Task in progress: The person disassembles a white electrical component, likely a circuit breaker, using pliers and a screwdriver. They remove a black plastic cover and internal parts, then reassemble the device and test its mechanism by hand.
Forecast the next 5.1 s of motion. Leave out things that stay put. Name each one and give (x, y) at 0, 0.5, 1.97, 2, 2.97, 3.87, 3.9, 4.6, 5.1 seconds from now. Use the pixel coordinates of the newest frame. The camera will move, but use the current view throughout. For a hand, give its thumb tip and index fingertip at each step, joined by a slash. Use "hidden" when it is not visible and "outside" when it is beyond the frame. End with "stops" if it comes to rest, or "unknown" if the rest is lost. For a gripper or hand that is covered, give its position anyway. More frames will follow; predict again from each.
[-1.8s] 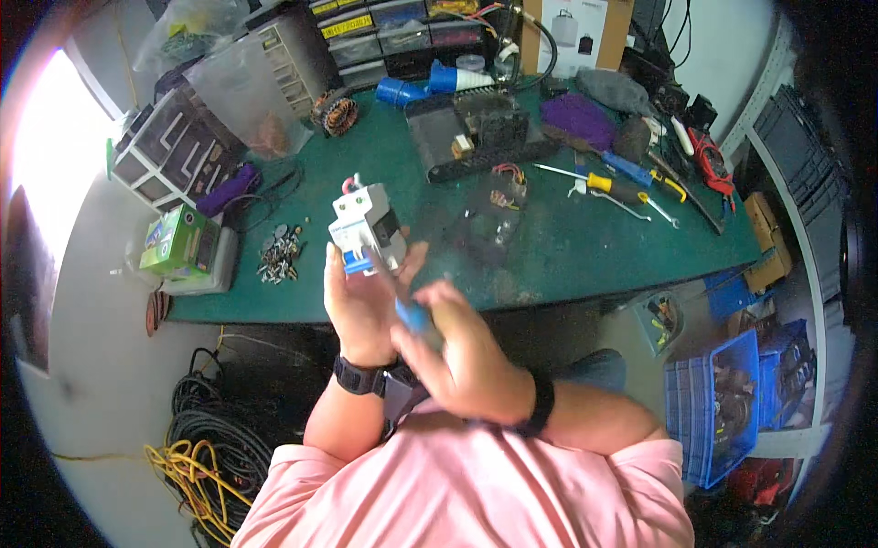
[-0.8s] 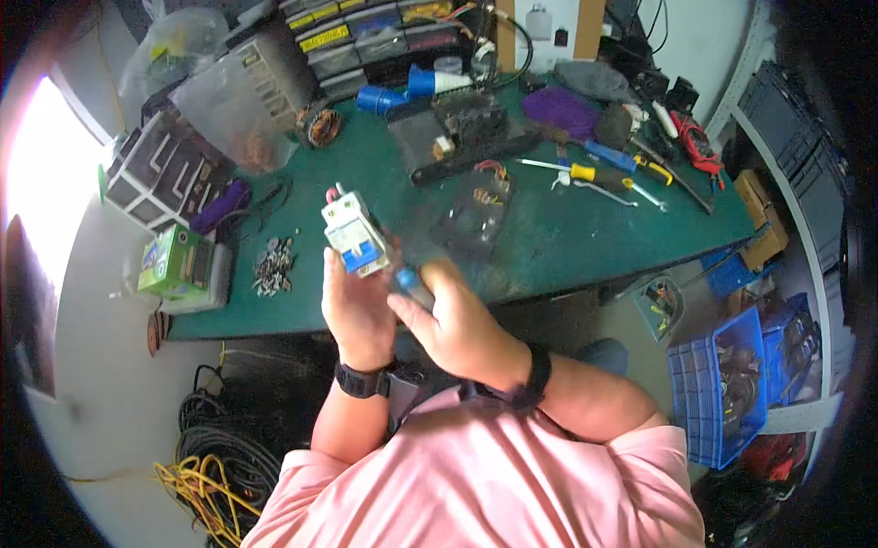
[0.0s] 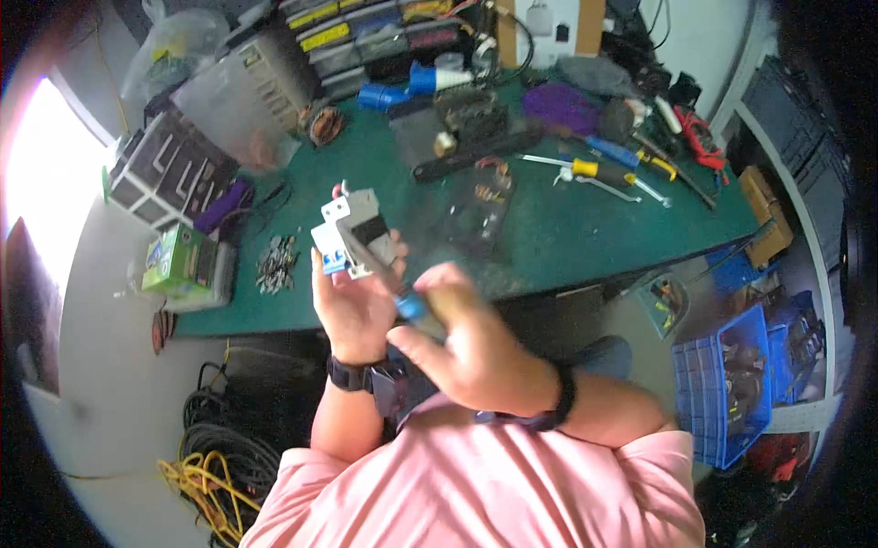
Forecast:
white circuit breaker with blue switch: (354, 234) (298, 277) (438, 286) (438, 288) (418, 267) (439, 254) (438, 255) (437, 266) (444, 280)
blue-handled long-nose pliers: (405, 299) (570, 208) (554, 218) stops
left hand: (311, 251)/(351, 216) (288, 272)/(327, 242) (375, 278)/(426, 248) (377, 279)/(428, 247) (436, 296)/(388, 243) (441, 287)/(399, 237) (440, 286)/(402, 238) (455, 307)/(429, 244) (438, 314)/(416, 250)
right hand: (399, 333)/(419, 292) (572, 227)/(586, 212) (444, 313)/(430, 260) (443, 313)/(430, 261) (443, 314)/(435, 237) (465, 270)/(442, 251) (464, 270)/(442, 251) (460, 303)/(432, 246) (466, 282)/(452, 230)

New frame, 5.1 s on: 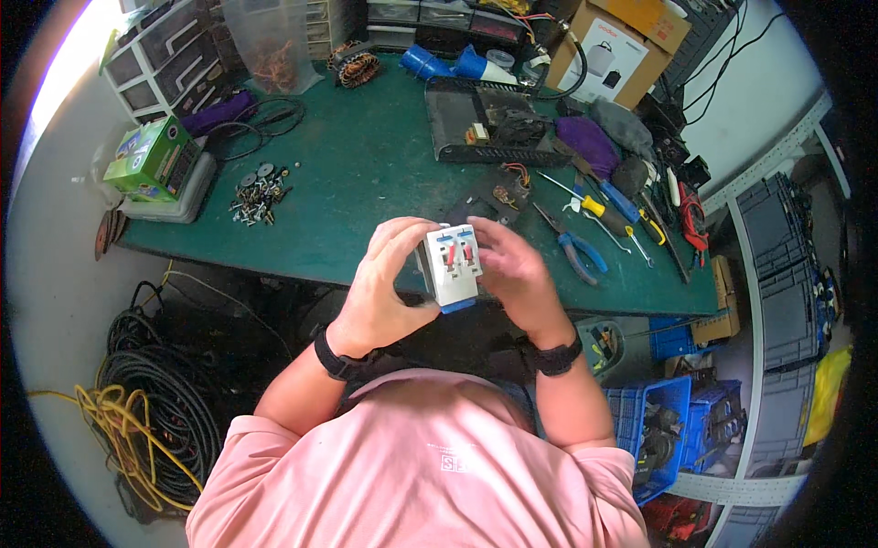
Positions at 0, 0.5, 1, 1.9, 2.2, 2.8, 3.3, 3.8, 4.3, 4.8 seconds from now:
white circuit breaker with blue switch: (450, 267) (456, 271) (476, 266) (473, 266) (454, 267) (445, 256) (440, 256) (442, 257) (439, 254) (433, 230)
left hand: (432, 298)/(436, 228) (434, 297)/(451, 250) (444, 314)/(434, 225) (459, 289)/(447, 235) (448, 284)/(440, 234) (435, 276)/(437, 233) (430, 274)/(432, 230) (433, 277)/(436, 233) (429, 271)/(430, 226) (424, 238)/(413, 199)
right hand: (471, 275)/(470, 220) (454, 312)/(458, 223) (493, 307)/(478, 217) (515, 244)/(456, 236) (490, 252)/(455, 247) (471, 280)/(477, 254) (460, 278)/(463, 254) (453, 270)/(458, 261) (481, 255)/(481, 246) (449, 270)/(458, 242)

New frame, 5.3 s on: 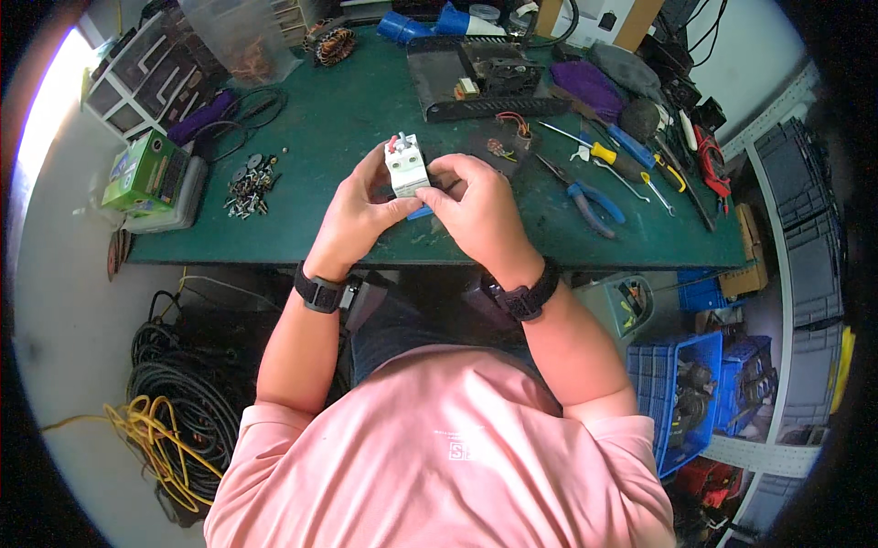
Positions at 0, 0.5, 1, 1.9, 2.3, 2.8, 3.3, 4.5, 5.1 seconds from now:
white circuit breaker with blue switch: (407, 171) (386, 162) (387, 168) (344, 187) (343, 185) (338, 200) (335, 205) (333, 194) (378, 183)
black control panel with dial and wires: (494, 149) (481, 176) (486, 164) stops
left hand: (420, 197)/(398, 141) (380, 163)/(385, 131) (348, 162)/(382, 143) (295, 177)/(358, 155) (292, 179)/(357, 158) (288, 193)/(352, 162) (282, 197)/(346, 161) (278, 209)/(332, 158) (394, 204)/(373, 160)
right hand: (422, 193)/(432, 171) (489, 205)/(496, 179) (558, 234)/(562, 219) (584, 221)/(586, 214) (581, 221)/(583, 214) (580, 222)/(583, 214) (580, 222)/(584, 214) (572, 220)/(578, 212) (598, 216)/(611, 189)

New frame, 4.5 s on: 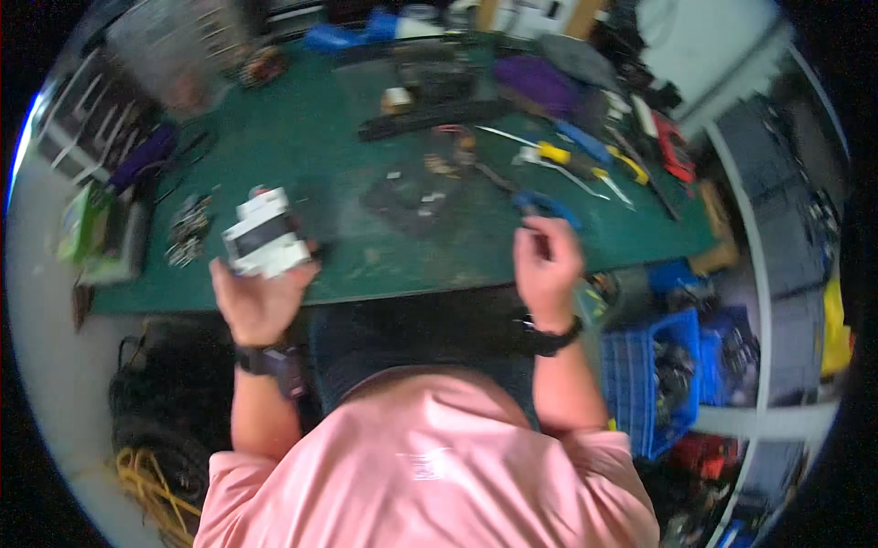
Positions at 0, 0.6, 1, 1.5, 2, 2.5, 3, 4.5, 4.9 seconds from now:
white circuit breaker with blue switch: (265, 236) (310, 218) (301, 215) (303, 221) (309, 224) (309, 224) (309, 223) (303, 229) (303, 228)
yellow and black screwdriver: (553, 153) (553, 153) (553, 153) (554, 154) (599, 100) (344, 143) (363, 142) (570, 157) (570, 157)
left hand: (210, 261)/(260, 196) (327, 239)/(303, 193) (314, 232)/(288, 178) (313, 258)/(307, 177) (332, 259)/(321, 190) (332, 255)/(317, 187) (334, 258)/(316, 189) (305, 278)/(275, 211) (316, 266)/(287, 198)
right hand: (524, 232)/(529, 223) (552, 223)/(565, 193) (566, 195)/(575, 171) (581, 164)/(578, 155) (640, 112)/(642, 87) (380, 112)/(397, 73) (380, 104)/(414, 88) (595, 137)/(594, 140) (597, 148)/(599, 138)

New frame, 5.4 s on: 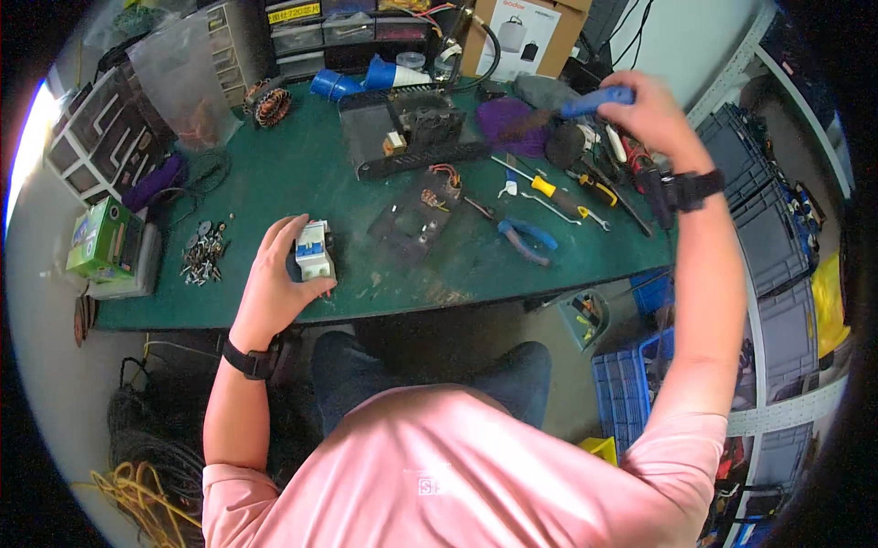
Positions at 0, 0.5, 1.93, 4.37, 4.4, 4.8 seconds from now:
yellow and black screwdriver: (543, 186) (543, 186) (543, 186) (547, 184) (545, 184) (558, 158)
blue-handled rusty scraper: (568, 110) (557, 87) (554, 165) stops
black control panel with dial and wires: (417, 216) (417, 216) (426, 193) hidden hidden hidden
left hand: (322, 284)/(303, 218) (423, 280)/(409, 218) (355, 205)/(441, 224) (302, 315)/(275, 238) (300, 315)/(271, 241) (316, 296)/(286, 230)
right hand: (603, 108)/(603, 86) (582, 89)/(596, 76) (460, 247)/(440, 240) (561, 189)/(563, 186) (562, 192)/(564, 190) (575, 181)/(581, 172)

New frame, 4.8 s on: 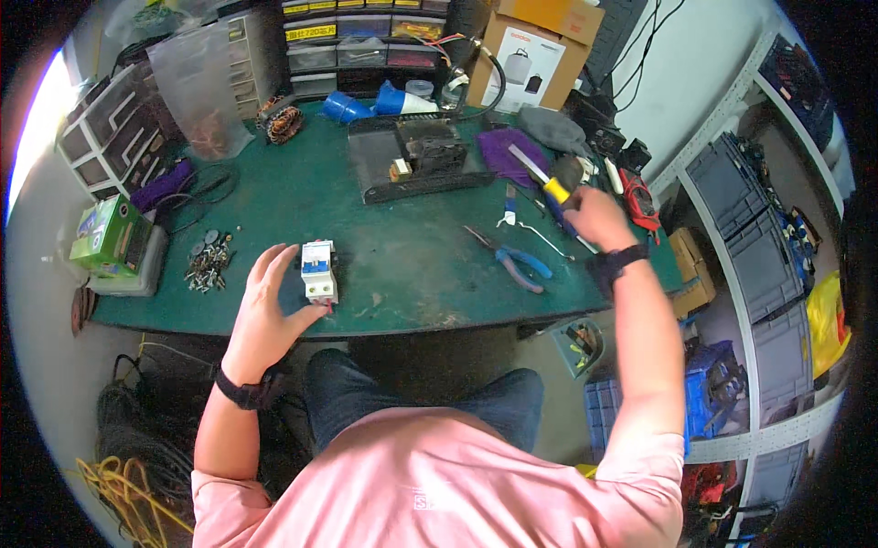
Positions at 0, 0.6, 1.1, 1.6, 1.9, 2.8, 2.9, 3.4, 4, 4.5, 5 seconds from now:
white circuit breaker with blue switch: (320, 273) (327, 264) (347, 262) (350, 247) (351, 245) (343, 245) (344, 246) (339, 246) (336, 245) (336, 248) (345, 246)
yellow and black screwdriver: (556, 190) (556, 187) (534, 191) (530, 204) stops
blue-handled rusty scraper: (549, 199) (549, 199) (549, 196) (548, 193) (574, 182) (379, 203) (366, 205) (334, 227) (303, 199) (325, 226) (371, 296)
left hand: (317, 313)/(292, 246) (344, 296)/(329, 241) (354, 295)/(353, 240) (334, 274)/(340, 215) (339, 269)/(343, 212) (338, 266)/(336, 221) (337, 267)/(336, 222) (333, 268)/(334, 221) (332, 264)/(336, 221) (340, 267)/(351, 222) (339, 264)/(351, 220)
right hand: (571, 212)/(578, 204) (595, 198)/(597, 169) (545, 203)/(552, 196) (562, 218)/(572, 207) (597, 194)/(603, 182) (445, 146)/(460, 125) (418, 155)/(435, 131) (376, 192)/(398, 158) (285, 174)/(305, 139) (309, 243)/(319, 210) (391, 346)/(382, 319)

